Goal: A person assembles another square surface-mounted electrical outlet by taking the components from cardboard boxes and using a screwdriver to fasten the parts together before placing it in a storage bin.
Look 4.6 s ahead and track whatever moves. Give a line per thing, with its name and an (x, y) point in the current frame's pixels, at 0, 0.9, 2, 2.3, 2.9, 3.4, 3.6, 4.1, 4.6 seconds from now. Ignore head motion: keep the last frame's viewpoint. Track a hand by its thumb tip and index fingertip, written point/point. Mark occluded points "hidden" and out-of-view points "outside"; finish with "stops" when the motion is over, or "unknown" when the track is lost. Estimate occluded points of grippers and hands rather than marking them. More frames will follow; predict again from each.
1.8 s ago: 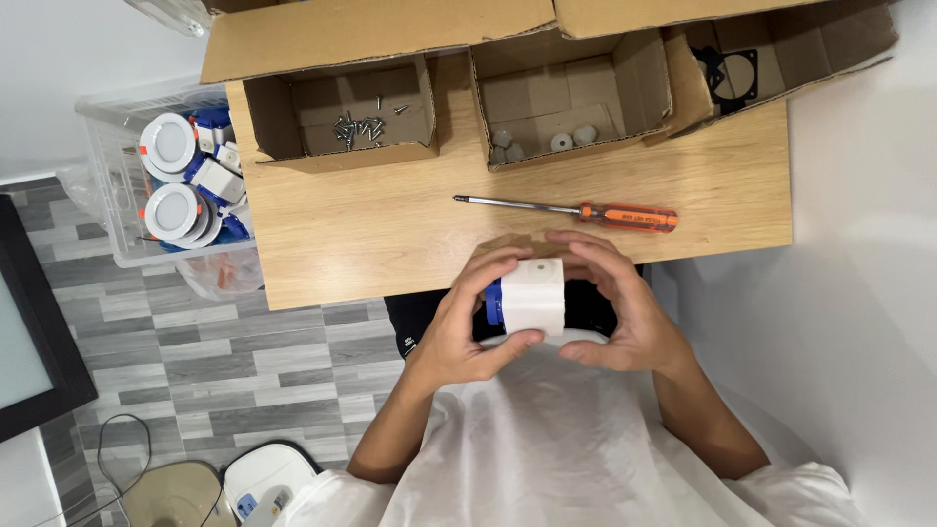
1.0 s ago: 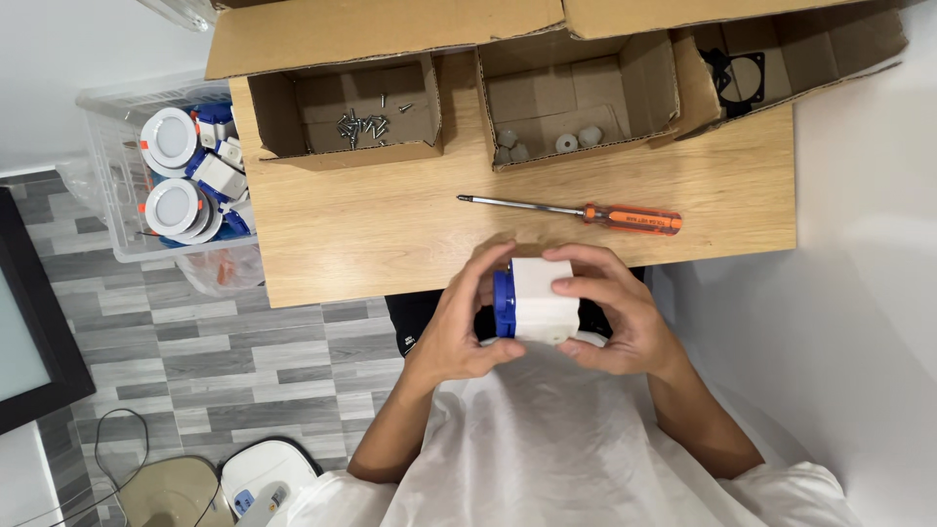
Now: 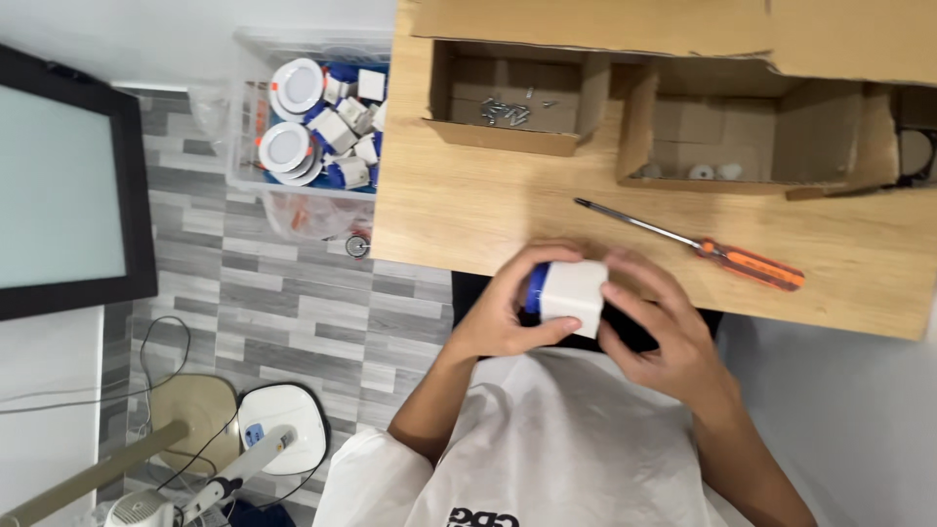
assembled white and blue outlet: (565, 294) (333, 144) (338, 132) stops
blue socket insert with lid: hidden hidden hidden hidden hidden outside (540, 150) (630, 285) (654, 268)
left hand: (578, 327)/(579, 251) (333, 139)/(329, 141) outside outside outside outside (559, 221)/(517, 103) (635, 322)/(654, 260) (653, 304)/(660, 248)
right hand: (592, 316)/(597, 284) (596, 295)/(595, 278) (607, 294)/(606, 289) (604, 294)/(604, 289) (607, 294)/(606, 291) (619, 297)/(619, 292) (667, 279)/(672, 272) (706, 246)/(716, 224) outside/(921, 123)

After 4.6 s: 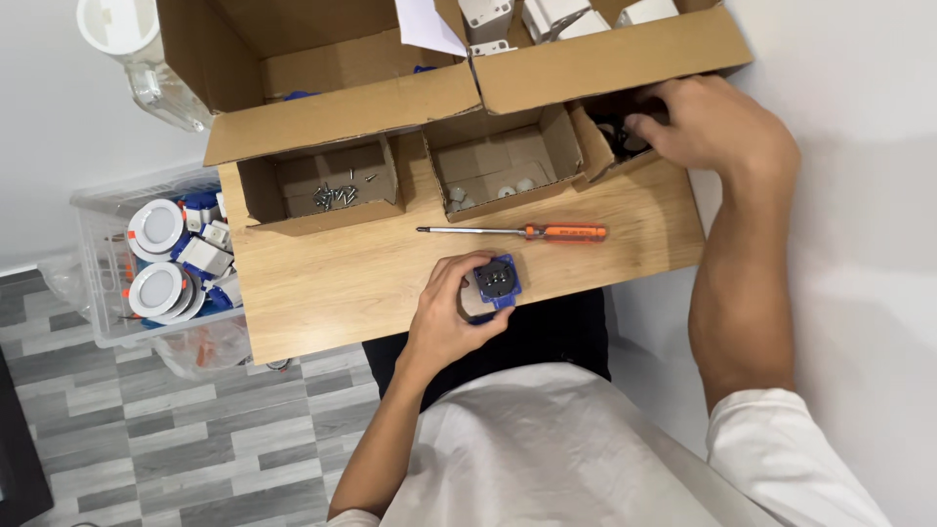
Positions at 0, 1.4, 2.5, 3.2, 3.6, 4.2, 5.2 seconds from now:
black square gasket: hidden hidden (572, 263) (494, 276) stops
left hand: (510, 309)/(492, 262) (509, 309)/(490, 263) (493, 302)/(471, 265) (475, 289)/(484, 291) (477, 283)/(486, 280) (480, 283)/(490, 281) (485, 286)/(489, 281)
right hand: (637, 121)/(630, 112) (638, 116)/(652, 96) (596, 249)/(604, 238) (520, 278)/(515, 262) (515, 274)/(510, 273) stops

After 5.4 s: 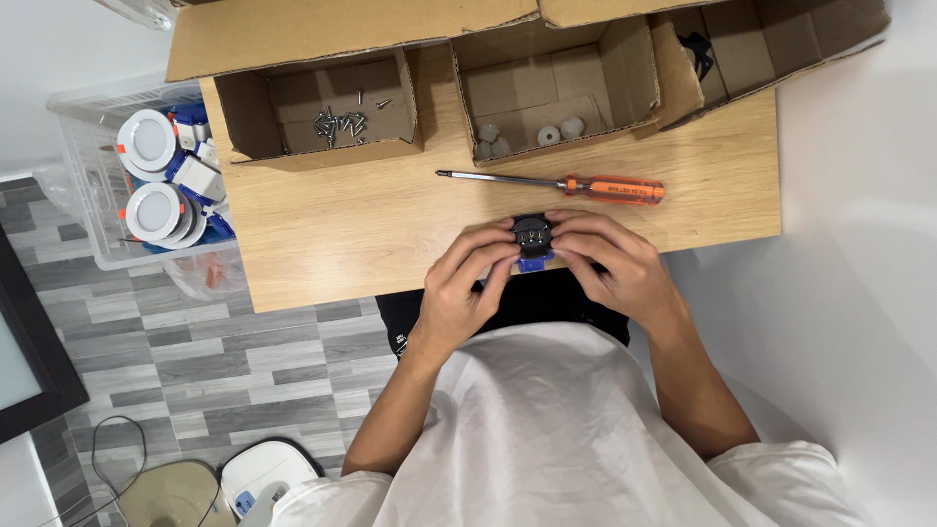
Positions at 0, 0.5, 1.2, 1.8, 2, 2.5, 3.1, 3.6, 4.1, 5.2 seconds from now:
blue socket insert with lid: (531, 242) (530, 244) (529, 248) (528, 248) (527, 246) (529, 251) (522, 259) (491, 236) (488, 230) (481, 227)
black square gasket: (531, 236) (530, 241) (529, 248) (528, 250) (527, 249) (529, 256) (522, 264) (490, 240) (488, 232) (483, 228)
white square outlet housing: hidden hidden hidden hidden hidden hidden outside outside outside (656, 84)
left hand: (518, 251)/(523, 246) (512, 263)/(517, 263) (525, 280)/(513, 259) (525, 276)/(505, 245) (523, 273)/(506, 246) (523, 277)/(524, 244) (503, 261)/(504, 245) (504, 265)/(489, 201) (505, 257)/(493, 204) (496, 258)/(481, 196)
right hand: (553, 243)/(549, 244) (554, 253)/(549, 258) (554, 259)/(550, 261) (555, 264)/(547, 266) (564, 247)/(552, 233) (552, 237)/(546, 230) (544, 249)/(540, 245) (515, 225)/(508, 208) outside (616, 161)/(694, 94)

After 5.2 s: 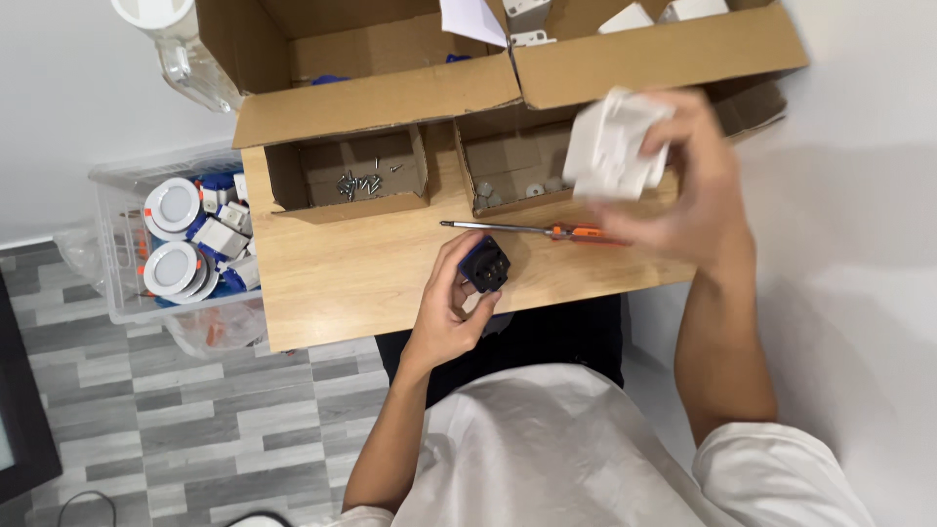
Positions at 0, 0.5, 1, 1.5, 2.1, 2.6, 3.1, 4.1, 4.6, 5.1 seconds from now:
blue socket insert with lid: (483, 263) (445, 302) (485, 299) (509, 287) (513, 288) (512, 288) stops
black square gasket: (485, 265) (448, 301) (497, 297) hidden hidden hidden hidden hidden hidden hidden
white square outlet housing: (616, 145) (521, 280) (516, 286) stops
left hand: (496, 291)/(483, 237) (462, 331)/(429, 274) (507, 338)/(474, 272) (535, 307)/(505, 256) (534, 309)/(514, 264) (538, 310)/(520, 262) (537, 312)/(524, 274) (498, 235)/(519, 228) (488, 243)/(521, 242) (493, 237)/(520, 235)
right hand: (592, 204)/(645, 151) (523, 315)/(536, 282) (521, 316)/(526, 288) (525, 320)/(522, 239) (523, 322)/(521, 242) (528, 320)/(519, 244) (521, 318)/(518, 243) (568, 237)/(572, 188) (510, 193)/(500, 201) (506, 185)/(500, 176)

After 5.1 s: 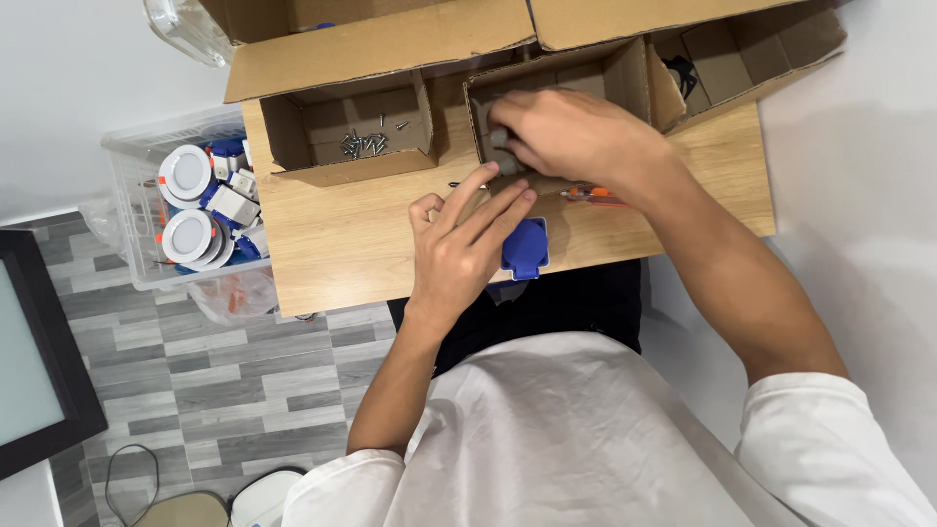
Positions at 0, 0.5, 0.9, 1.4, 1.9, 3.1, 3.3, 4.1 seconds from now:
blue socket insert with lid: (524, 247) (524, 247) (523, 248) (526, 263) (524, 258) (532, 278) (533, 277) (522, 272)
small white cable plug: hidden (596, 171) (601, 234) (581, 256) (568, 268) (571, 271) (570, 269) hidden
left hand: (504, 200)/(533, 196) (506, 224)/(529, 207) (535, 285)/(542, 246) (543, 293)/(535, 245) (551, 280)/(520, 238) (553, 287)/(526, 267) (556, 288)/(529, 267) (540, 285)/(519, 260)
right hand: (519, 143)/(512, 134) (589, 188)/(596, 167) (602, 253)/(606, 227) (580, 269)/(586, 246) (567, 277)/(572, 261) (568, 272)/(569, 258) (574, 257)/(561, 256) (555, 280)/(553, 268)

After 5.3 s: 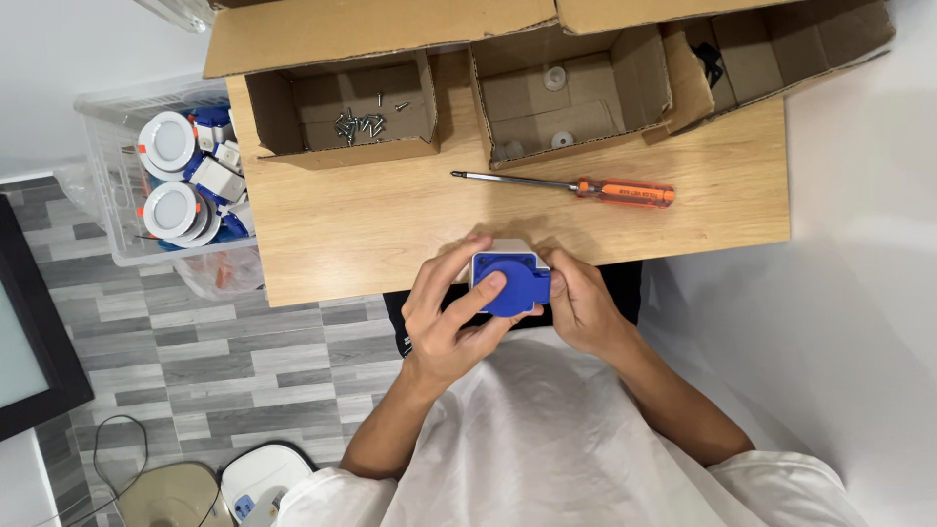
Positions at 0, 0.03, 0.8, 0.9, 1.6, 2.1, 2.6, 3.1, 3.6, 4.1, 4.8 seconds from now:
blue socket insert with lid: (511, 284) (511, 281) (506, 243) stops
orange-handled screwdriver: (577, 186) (577, 186) (586, 189) (594, 197) (458, 94) (431, 98) (538, 98) (640, 196) (651, 217) (665, 216) (606, 188)
small silver screw: (379, 100) (379, 100) (379, 100) (379, 100) (379, 100) (379, 100) (384, 91) (429, 197) (440, 224) (492, 233) (525, 216)
left hand: (532, 300)/(505, 274) (532, 298)/(506, 272) (534, 264)/(499, 231) (535, 264)/(499, 230) (534, 260)/(498, 230) (534, 264)/(497, 232) (531, 288)/(491, 230) (444, 220)/(417, 189) (454, 231)/(451, 219) (500, 243)/(496, 234) (545, 265)/(513, 221)
right hand: (551, 266)/(528, 278) (553, 265)/(531, 278) (633, 208)/(646, 183) (646, 214)/(670, 193) (511, 128)/(517, 92) (466, 118)/(462, 95) (630, 123)/(671, 82) (790, 218)/(835, 171) (793, 232)/(828, 185) (814, 231)/outside (649, 178)/(699, 69)

